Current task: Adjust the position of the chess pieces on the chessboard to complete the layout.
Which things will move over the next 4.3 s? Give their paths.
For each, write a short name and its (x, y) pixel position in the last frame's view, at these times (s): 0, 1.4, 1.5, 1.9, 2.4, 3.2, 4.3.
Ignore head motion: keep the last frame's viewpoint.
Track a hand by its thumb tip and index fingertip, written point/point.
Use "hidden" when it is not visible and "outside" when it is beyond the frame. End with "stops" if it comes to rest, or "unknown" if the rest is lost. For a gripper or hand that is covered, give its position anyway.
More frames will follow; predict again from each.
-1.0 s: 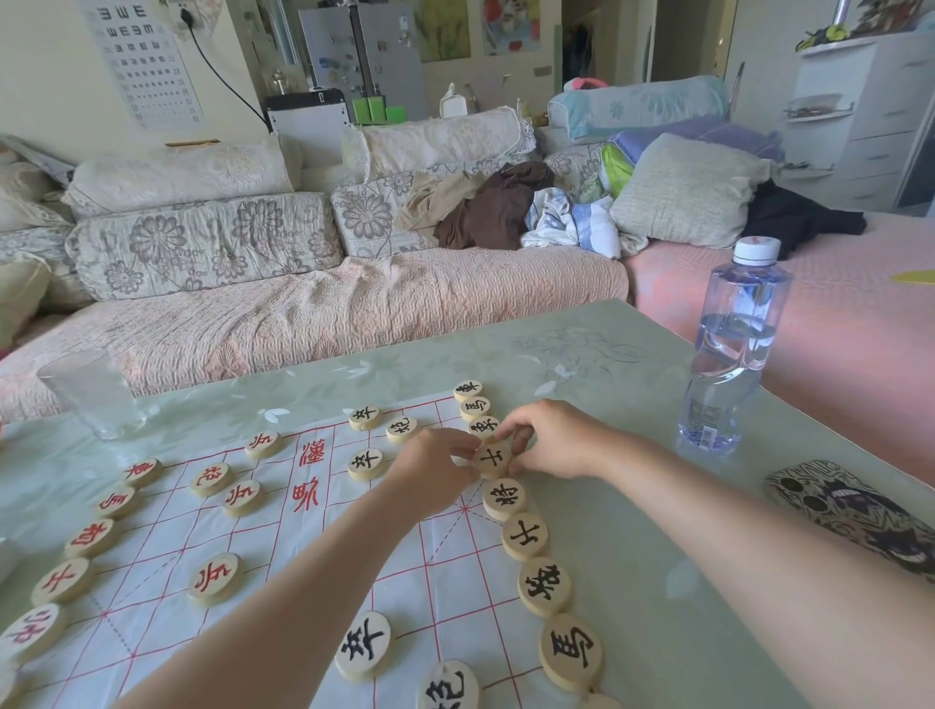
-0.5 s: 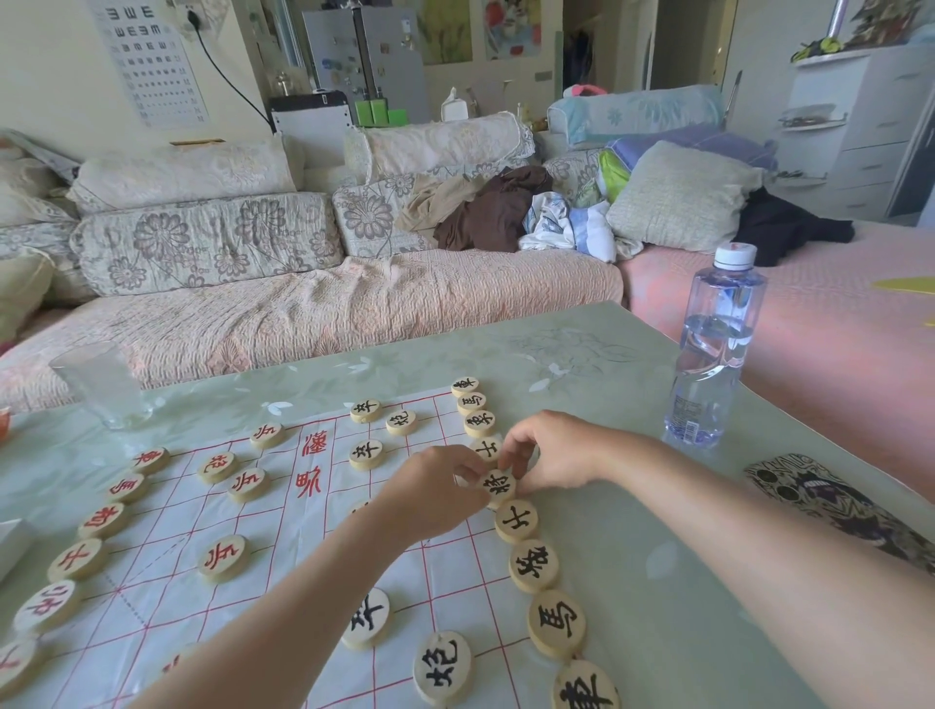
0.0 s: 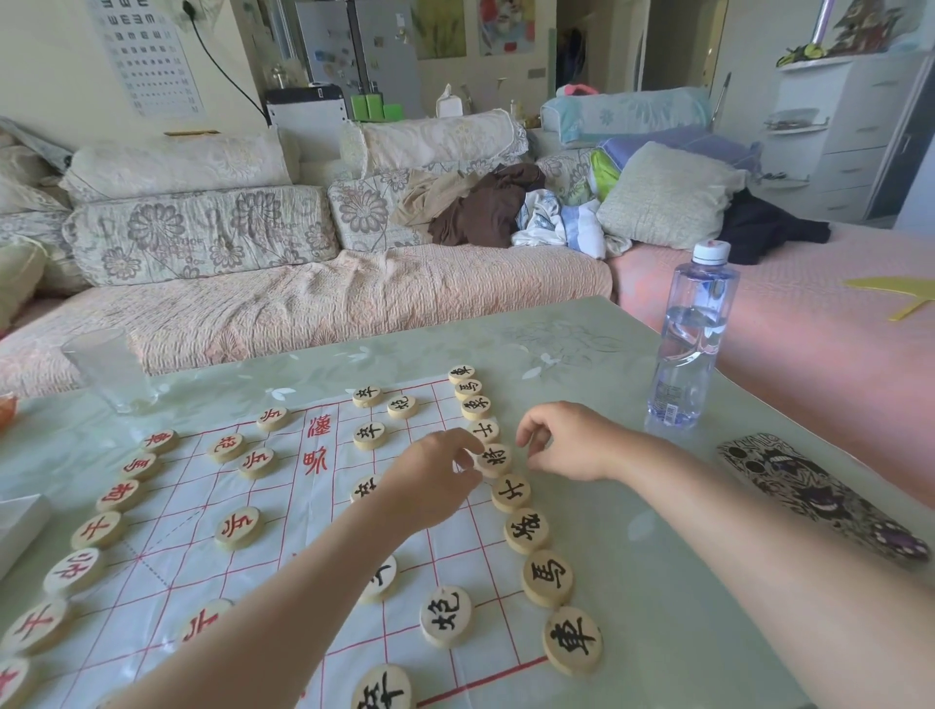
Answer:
left hand: (475, 467)/(483, 450) (491, 503)/(495, 485) (493, 504)/(495, 486) (497, 525)/(517, 512) (487, 550)/(505, 529) (497, 547)/(499, 539) (523, 550)/(518, 521)
right hand: (531, 462)/(519, 447) (522, 482)/(508, 472) (522, 482)/(509, 469) (551, 529)/(540, 513) (536, 539)/(522, 514) (527, 529)/(520, 511) (545, 527)/(527, 498)

